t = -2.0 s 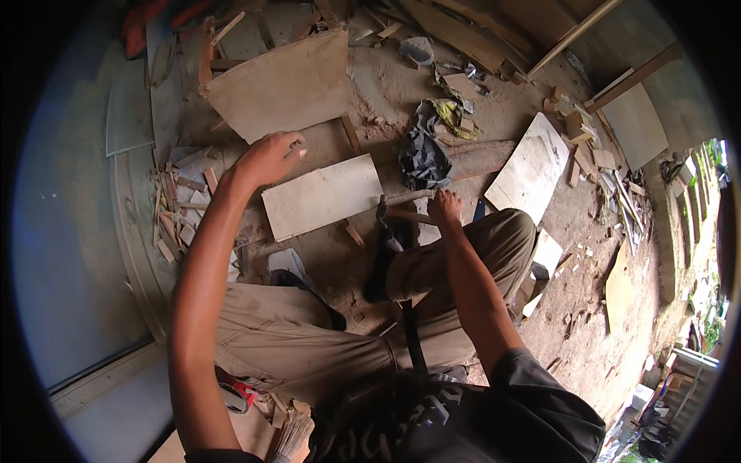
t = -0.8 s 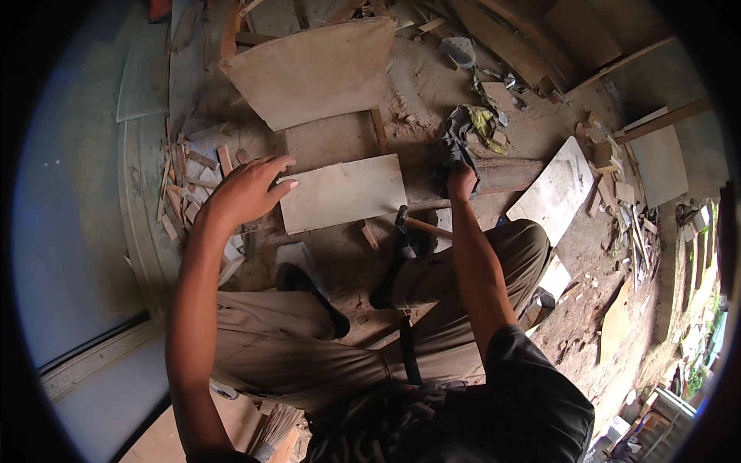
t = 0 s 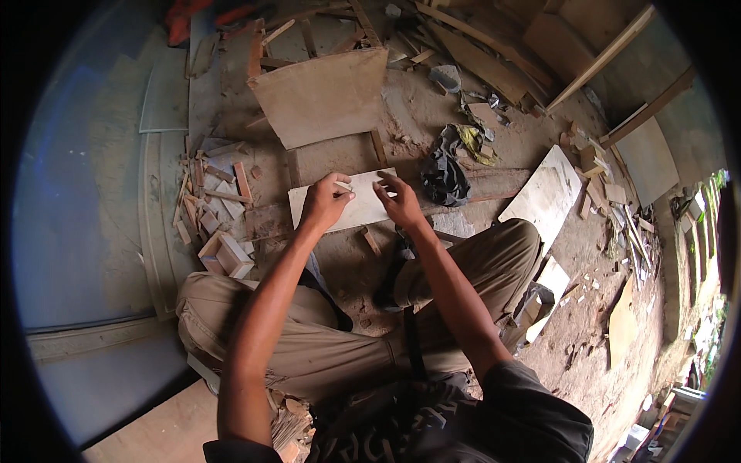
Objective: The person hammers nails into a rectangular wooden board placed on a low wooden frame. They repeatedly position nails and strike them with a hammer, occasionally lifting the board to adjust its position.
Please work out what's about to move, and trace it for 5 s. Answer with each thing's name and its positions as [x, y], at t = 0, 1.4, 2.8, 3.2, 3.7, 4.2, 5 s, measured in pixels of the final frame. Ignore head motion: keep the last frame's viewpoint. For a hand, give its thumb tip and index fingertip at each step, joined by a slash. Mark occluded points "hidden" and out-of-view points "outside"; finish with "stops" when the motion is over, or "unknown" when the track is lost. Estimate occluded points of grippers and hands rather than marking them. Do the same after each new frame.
claw hammer with wooden handle: [440, 235] [338, 219] [333, 216] [329, 218] [313, 236] [315, 236] [323, 221]
small metal nail: [346, 188] [297, 220] [300, 238] stops
left hand: [352, 195]/[348, 183] [299, 216]/[297, 217] [297, 233]/[295, 230] [299, 233]/[296, 229] [302, 237]/[299, 232] [303, 236]/[300, 231] [308, 239]/[300, 232]
right hand: [375, 186]/[379, 178] [344, 232]/[355, 235] [338, 229]/[347, 233] [336, 231]/[344, 233] [320, 248]/[327, 244] [323, 247]/[330, 243] [330, 234]/[337, 234]

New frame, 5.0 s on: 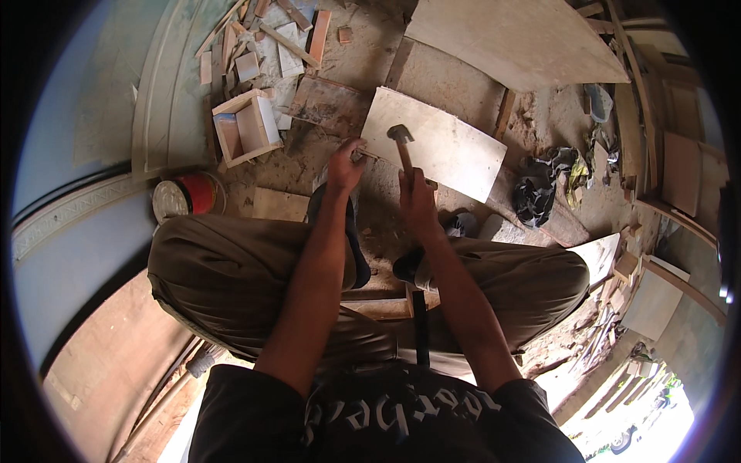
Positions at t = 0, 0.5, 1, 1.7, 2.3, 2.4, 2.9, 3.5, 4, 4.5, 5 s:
claw hammer with wooden handle: [405, 156] [420, 147] [416, 142] [431, 142] [395, 151] [395, 151] [385, 157] [377, 164] [386, 161] [389, 163] [391, 171]
small metal nail: [362, 153] [357, 150] [359, 149] [350, 132] [347, 143] [351, 144] [359, 146] [356, 145] [359, 146] hidden hidden
left hand: [367, 154]/[362, 141] [362, 154]/[357, 137] [365, 156]/[361, 139] [355, 128]/[348, 130] [354, 143]/[348, 127] [360, 142]/[354, 128] [361, 143]/[358, 138] [357, 145]/[357, 138] [358, 146]/[358, 139] [355, 97]/[345, 91] [382, 96]/[373, 89]
right hand: [403, 174]/[409, 178] [415, 164]/[418, 171] [411, 159]/[416, 166] [424, 159]/[428, 167] [394, 170]/[399, 171] [394, 170]/[400, 170] [387, 176]/[393, 177] [380, 180]/[386, 179] [385, 178]/[391, 179] [392, 183]/[394, 183] [396, 190]/[395, 201]

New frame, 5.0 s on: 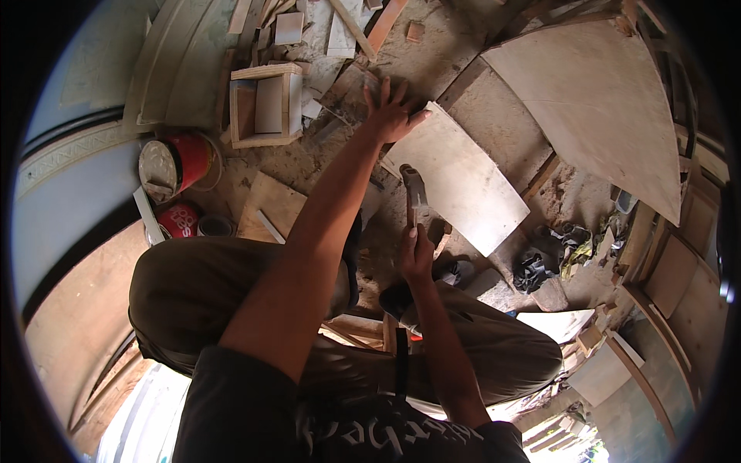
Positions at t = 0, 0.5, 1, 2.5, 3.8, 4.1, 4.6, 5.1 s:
claw hammer with wooden handle: [412, 204] [405, 229] [409, 199] [440, 239] [418, 235] [402, 215] [461, 175] [551, 298]
right hand: [411, 228]/[405, 235] [405, 234]/[403, 235] [406, 223]/[402, 228] [405, 234]/[400, 236] [398, 234]/[398, 230] [399, 231]/[399, 236] [448, 201]/[443, 217] [531, 314]/[520, 317]

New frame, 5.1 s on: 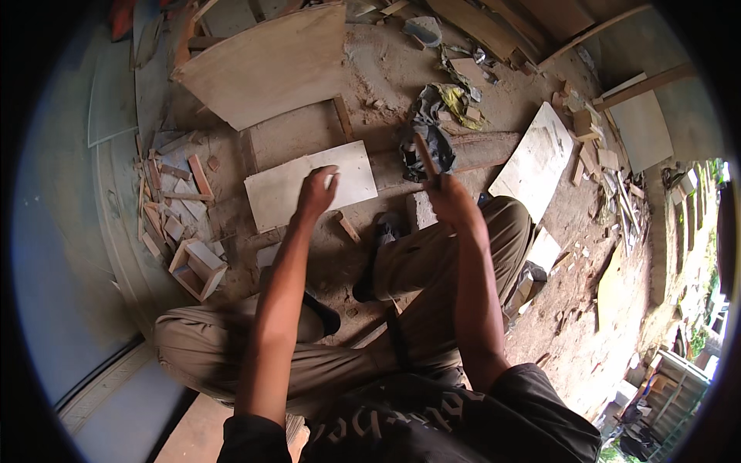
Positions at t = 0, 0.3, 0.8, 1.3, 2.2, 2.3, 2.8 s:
claw hammer with wooden handle: [424, 154] [470, 151] [468, 127] [454, 125] [402, 132] [364, 143] [300, 165]
left hand: [337, 176]/[336, 168] [397, 169]/[396, 167] [402, 142]/[399, 142] [408, 149]/[407, 144] [365, 161]/[361, 159] [351, 181]/[352, 175] [320, 216]/[322, 199]
right hand: [427, 182]/[434, 193] [462, 177]/[463, 191] [467, 153]/[459, 164] [452, 149]/[445, 159] [384, 154]/[389, 165] [355, 176]/[361, 178] [322, 197]/[317, 193]

